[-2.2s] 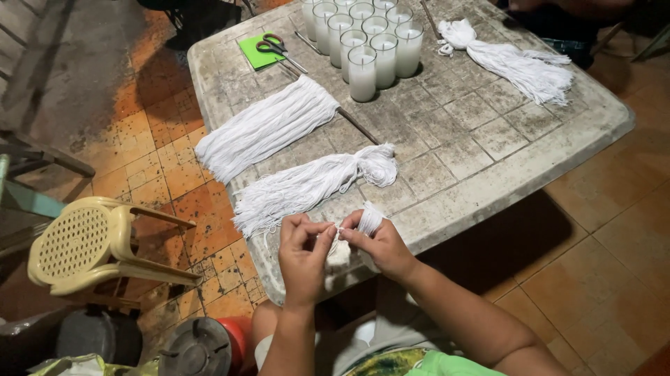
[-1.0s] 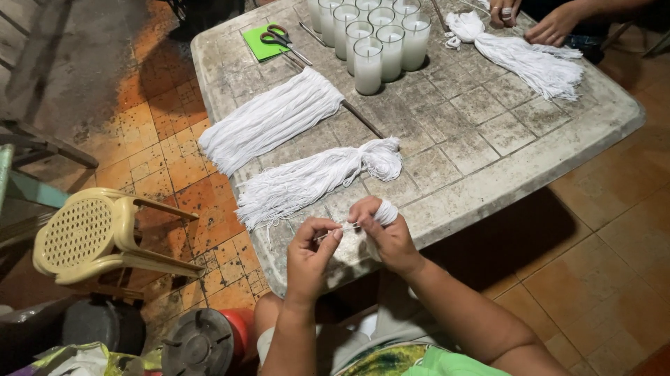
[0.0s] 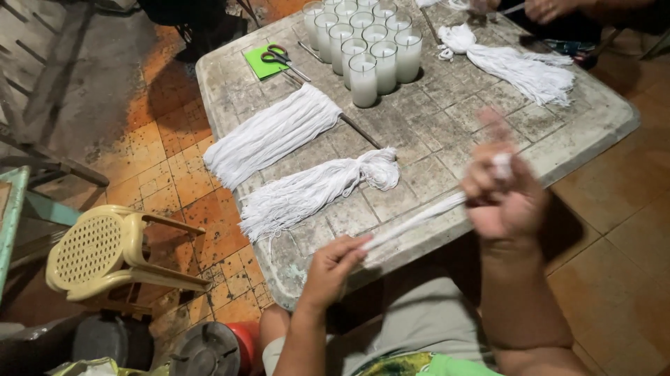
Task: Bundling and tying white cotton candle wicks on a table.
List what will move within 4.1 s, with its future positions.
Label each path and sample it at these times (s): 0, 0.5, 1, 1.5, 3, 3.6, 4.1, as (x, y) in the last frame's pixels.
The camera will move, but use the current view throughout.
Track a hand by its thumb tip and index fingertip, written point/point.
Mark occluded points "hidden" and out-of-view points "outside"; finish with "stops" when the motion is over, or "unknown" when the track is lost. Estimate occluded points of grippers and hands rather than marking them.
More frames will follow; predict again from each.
thin looped bundle of white wicks: (431, 213) (508, 257) (479, 252) (464, 212) (441, 194) (412, 222) (413, 216)
left hand: (361, 250)/(369, 237) (329, 234)/(331, 222) (327, 235)/(330, 224) (328, 234)/(331, 226) (306, 204)/(301, 210) (326, 256)/(334, 246) (370, 225)/(362, 200)
right hand: (505, 162)/(488, 158) (442, 271)/(582, 238) (428, 266)/(524, 234) (538, 184)/(566, 164) (379, 184)/(378, 170) (347, 251)/(340, 229) (362, 223)/(363, 222)

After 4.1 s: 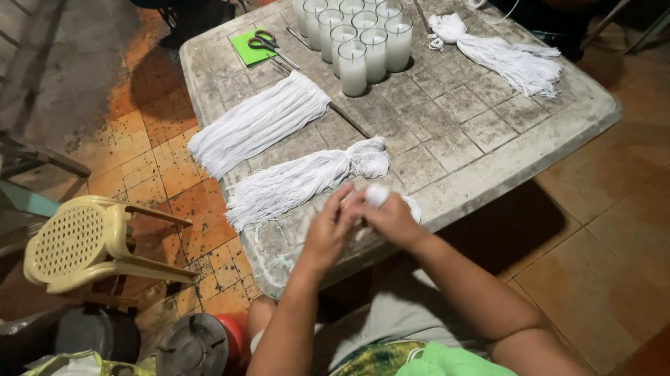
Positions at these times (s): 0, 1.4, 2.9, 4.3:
thin looped bundle of white wicks: (403, 204) (426, 204) (412, 192) (385, 215)
left hand: (360, 213)/(352, 188) (284, 235)/(282, 237) (308, 198)/(309, 190) (345, 222)/(343, 217)
right hand: (352, 211)/(353, 210) (434, 157)/(439, 158) (389, 190)/(395, 184) (358, 221)/(356, 221)

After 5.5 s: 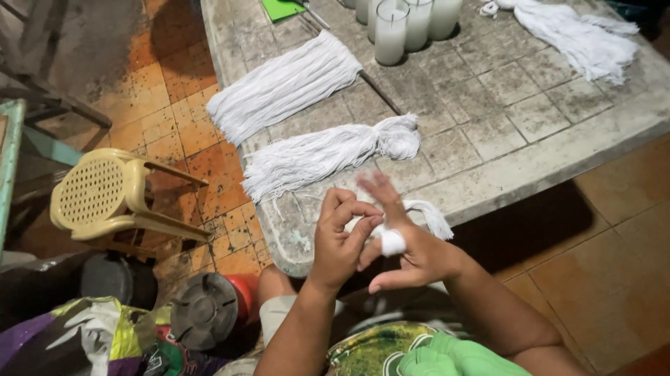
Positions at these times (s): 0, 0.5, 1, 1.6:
thin looped bundle of white wicks: (396, 238) (448, 190) (487, 169) (473, 168)
left hand: (377, 219)/(377, 212) (383, 224)/(377, 221) (380, 148)/(377, 143) (253, 174)/(250, 176)
right hand: (368, 289)/(357, 259) (557, 126)/(515, 106) (422, 132)/(422, 119) (396, 152)/(389, 126)

